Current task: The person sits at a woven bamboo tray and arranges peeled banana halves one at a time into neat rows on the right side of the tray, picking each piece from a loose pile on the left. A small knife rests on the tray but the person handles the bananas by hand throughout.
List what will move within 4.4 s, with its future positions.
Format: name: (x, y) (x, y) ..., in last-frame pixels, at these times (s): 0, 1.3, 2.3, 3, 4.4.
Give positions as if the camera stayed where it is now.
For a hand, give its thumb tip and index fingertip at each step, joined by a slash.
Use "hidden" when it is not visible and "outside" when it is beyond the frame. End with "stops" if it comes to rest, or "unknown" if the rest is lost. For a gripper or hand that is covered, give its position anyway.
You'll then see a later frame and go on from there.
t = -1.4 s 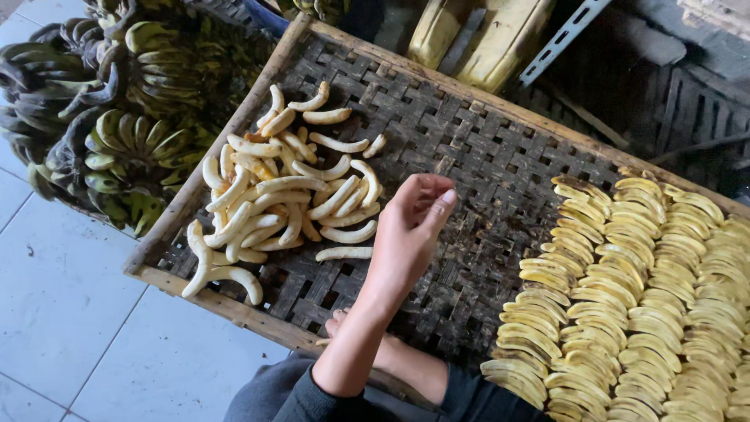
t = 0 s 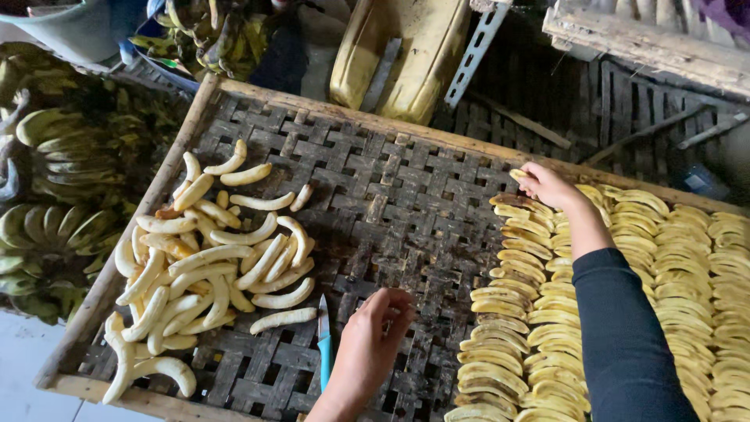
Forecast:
knife with blue handle: (325, 343) (325, 343) (325, 343) hidden (389, 391)
yellow banana slice: (521, 177) (511, 189) (517, 182) stops
straight peeled banana: (282, 319) (282, 319) hidden (330, 290) (382, 334)
left hand: (410, 312)/(406, 302) (424, 326)/(419, 317) (298, 264)/(290, 248) (350, 274)/(325, 249) (367, 274)/(382, 274)
right hand: (510, 176)/(511, 178) (518, 181)/(518, 180) (320, 270)/(326, 271) (364, 322)/(370, 295) (403, 413)/(404, 375)

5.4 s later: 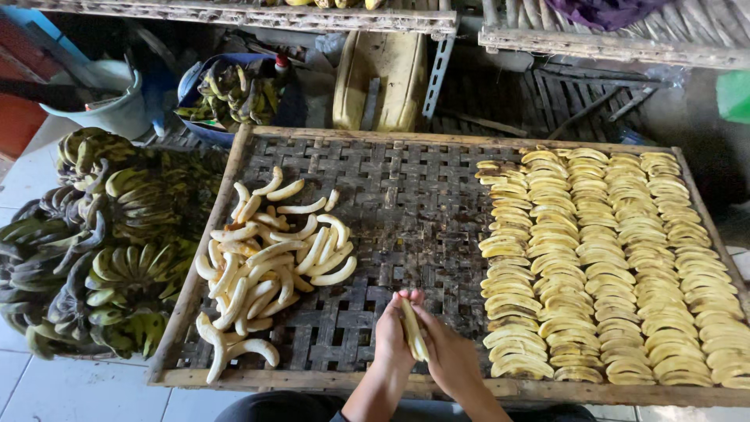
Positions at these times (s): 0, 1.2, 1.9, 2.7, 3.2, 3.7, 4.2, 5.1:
knife with blue handle: hidden (451, 289) (391, 337) hidden hidden (391, 290) (415, 280) (434, 286)
curved peeled banana: (336, 275) (349, 266) (363, 301) (364, 312) (377, 318) (393, 317) stops
long peeled banana: (332, 261) (332, 261) (332, 261) (332, 261) (332, 261) (332, 261) (332, 261) (345, 248)
left hand: (394, 295)/(403, 297) (354, 272)/(337, 266) (326, 276)/(345, 271) (343, 281)/(357, 283) (370, 285)/(384, 287) (368, 296)/(362, 284) (337, 248)/(316, 241) (342, 247)/(344, 230)
right hand: (424, 333)/(417, 306) (451, 307)/(466, 286) (402, 354)/(396, 322) (398, 339)/(392, 307) (398, 315)/(392, 292) (418, 295)/(400, 275) (422, 300)/(433, 272) (438, 300)/(448, 280)

